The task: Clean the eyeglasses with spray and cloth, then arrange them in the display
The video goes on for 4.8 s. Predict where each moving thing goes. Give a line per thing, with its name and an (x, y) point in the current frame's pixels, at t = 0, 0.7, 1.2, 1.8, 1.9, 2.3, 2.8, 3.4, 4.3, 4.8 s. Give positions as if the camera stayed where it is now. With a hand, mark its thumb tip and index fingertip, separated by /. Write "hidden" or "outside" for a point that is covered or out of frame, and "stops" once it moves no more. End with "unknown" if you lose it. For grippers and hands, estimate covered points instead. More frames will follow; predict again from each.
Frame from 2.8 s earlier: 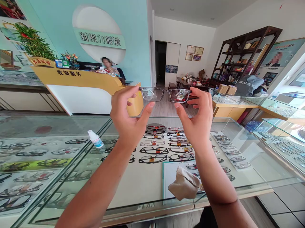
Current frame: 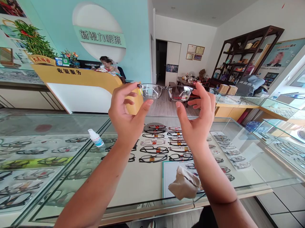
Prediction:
clear gray-framed eyeglasses: (165, 92) (165, 92) (166, 94) (163, 91) (163, 91) (163, 91) (164, 95) (161, 97) (164, 110) (168, 106)
left hand: (151, 101)/(137, 86) (152, 104)/(133, 85) (158, 107)/(137, 89) (151, 103)/(134, 84) (150, 102)/(134, 85) (151, 102)/(135, 84) (153, 103)/(139, 84) (159, 105)/(140, 87) (166, 113)/(156, 92) (159, 108)/(157, 104)
right hand: (181, 105)/(194, 82) (189, 103)/(192, 83) (186, 99)/(186, 88) (185, 103)/(190, 84) (184, 103)/(190, 83) (185, 100)/(187, 86) (188, 95)/(182, 94) (184, 97)/(178, 96) (168, 111)/(167, 112) (171, 109)/(169, 110)

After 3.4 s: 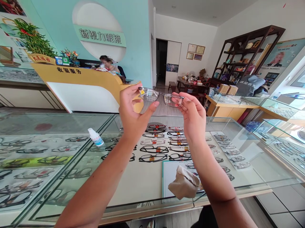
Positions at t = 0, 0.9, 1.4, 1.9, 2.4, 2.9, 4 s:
clear gray-framed eyeglasses: (161, 97) (164, 109) (168, 106) (158, 99) (140, 128) (137, 127) (137, 127)
left hand: (159, 105)/(140, 86) (166, 113)/(156, 91) (159, 108)/(158, 103) (158, 105)/(157, 106) (134, 131)/(132, 128) (128, 137)/(129, 133) unknown
right hand: (184, 97)/(178, 95) (169, 111)/(167, 112) (171, 108)/(170, 110) (161, 114)/(155, 110) (173, 117)/(175, 121) (169, 120)/(172, 124) (166, 120)/(167, 123)

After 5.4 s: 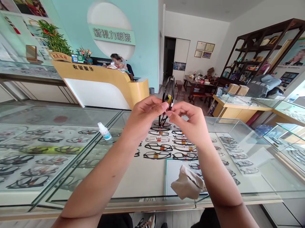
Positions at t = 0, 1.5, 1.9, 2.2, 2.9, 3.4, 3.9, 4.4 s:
black-framed eyeglasses: (167, 101) (170, 100) (169, 101) (168, 100) (167, 100) (174, 104) (175, 105) (156, 89)
left hand: (169, 104)/(163, 108) (172, 107)/(167, 106) (171, 106)/(166, 107) (172, 105)/(165, 105) (166, 105)/(163, 106) (175, 111)/(170, 110) (176, 112)/(171, 112) (159, 94)/(153, 98)
right hand: (168, 113)/(170, 116) (173, 110)/(176, 116) (172, 110)/(176, 115) (176, 108)/(178, 113) (200, 95)/(199, 95) (176, 105)/(180, 101) (176, 105)/(185, 87) (183, 104)/(184, 100)

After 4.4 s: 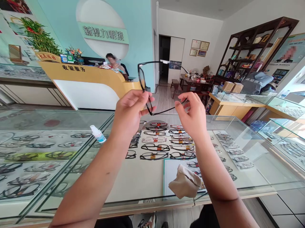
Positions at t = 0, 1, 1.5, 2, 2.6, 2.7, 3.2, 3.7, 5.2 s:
black-framed eyeglasses: (149, 89) (166, 99) (191, 114) (189, 115) (173, 124) (169, 126) stops
small white spray bottle: (98, 134) (98, 134) (98, 134) (93, 124) (149, 133) (147, 133) (145, 134) (149, 135) (160, 142)
left hand: (152, 93)/(146, 97) (165, 107)/(153, 106) (98, 124)/(81, 123) (114, 118)/(111, 120) (138, 119)/(152, 139) (134, 119)/(148, 140) (140, 117)/(147, 142) (147, 119)/(151, 140) (163, 132)/(161, 144)
right hand: (178, 103)/(178, 99) (163, 116)/(159, 114) (186, 118)/(182, 116) (186, 118)/(180, 116) (171, 127)/(166, 130) (167, 130)/(163, 133) (166, 131)/(166, 136) (165, 131)/(167, 137) (169, 128)/(164, 133)

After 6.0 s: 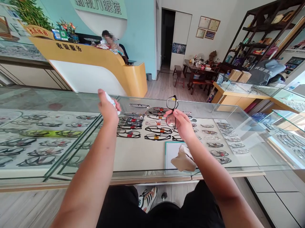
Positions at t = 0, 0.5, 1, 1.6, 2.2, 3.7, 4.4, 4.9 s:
black-framed eyeglasses: (172, 111) (172, 111) (174, 110) (189, 103) (186, 104) (187, 104) (172, 113) (167, 115)
beige cleaning cloth: (183, 160) (183, 160) (183, 160) (183, 160) (185, 160) (169, 144) (159, 108) (165, 109)
right hand: (173, 110)/(168, 116) (174, 110)/(168, 115) (175, 109)/(170, 114) (191, 100)/(185, 104) (187, 102)/(181, 107) (189, 101)/(183, 105) (171, 112)/(168, 120) (165, 116)/(163, 125)

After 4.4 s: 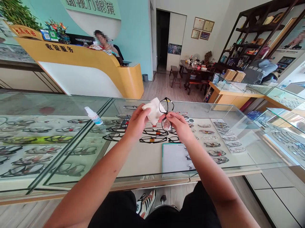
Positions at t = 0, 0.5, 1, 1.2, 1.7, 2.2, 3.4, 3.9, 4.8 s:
black-framed eyeglasses: (166, 115) (162, 117) (160, 117) (161, 117) (159, 118) (158, 119) (160, 118) (162, 118) (173, 112)
beige cleaning cloth: (153, 110) (159, 111) (160, 111) (161, 111) (162, 113) (161, 115) (160, 114) (159, 113) (156, 117)
left hand: (152, 108)/(149, 111) (149, 109)/(152, 113) (159, 113)/(152, 112) (161, 114)/(155, 107) (158, 113)/(157, 116) (157, 112)/(156, 119) (159, 120)/(158, 116) (157, 115)/(156, 116) (152, 110)/(158, 112)
right hand: (166, 115)/(162, 122) (160, 119)/(157, 128) (159, 119)/(158, 128) (159, 119)/(158, 128) (158, 121)/(157, 130) (156, 124)/(157, 133) (160, 121)/(158, 130) (162, 118)/(159, 128) (173, 113)/(164, 118)

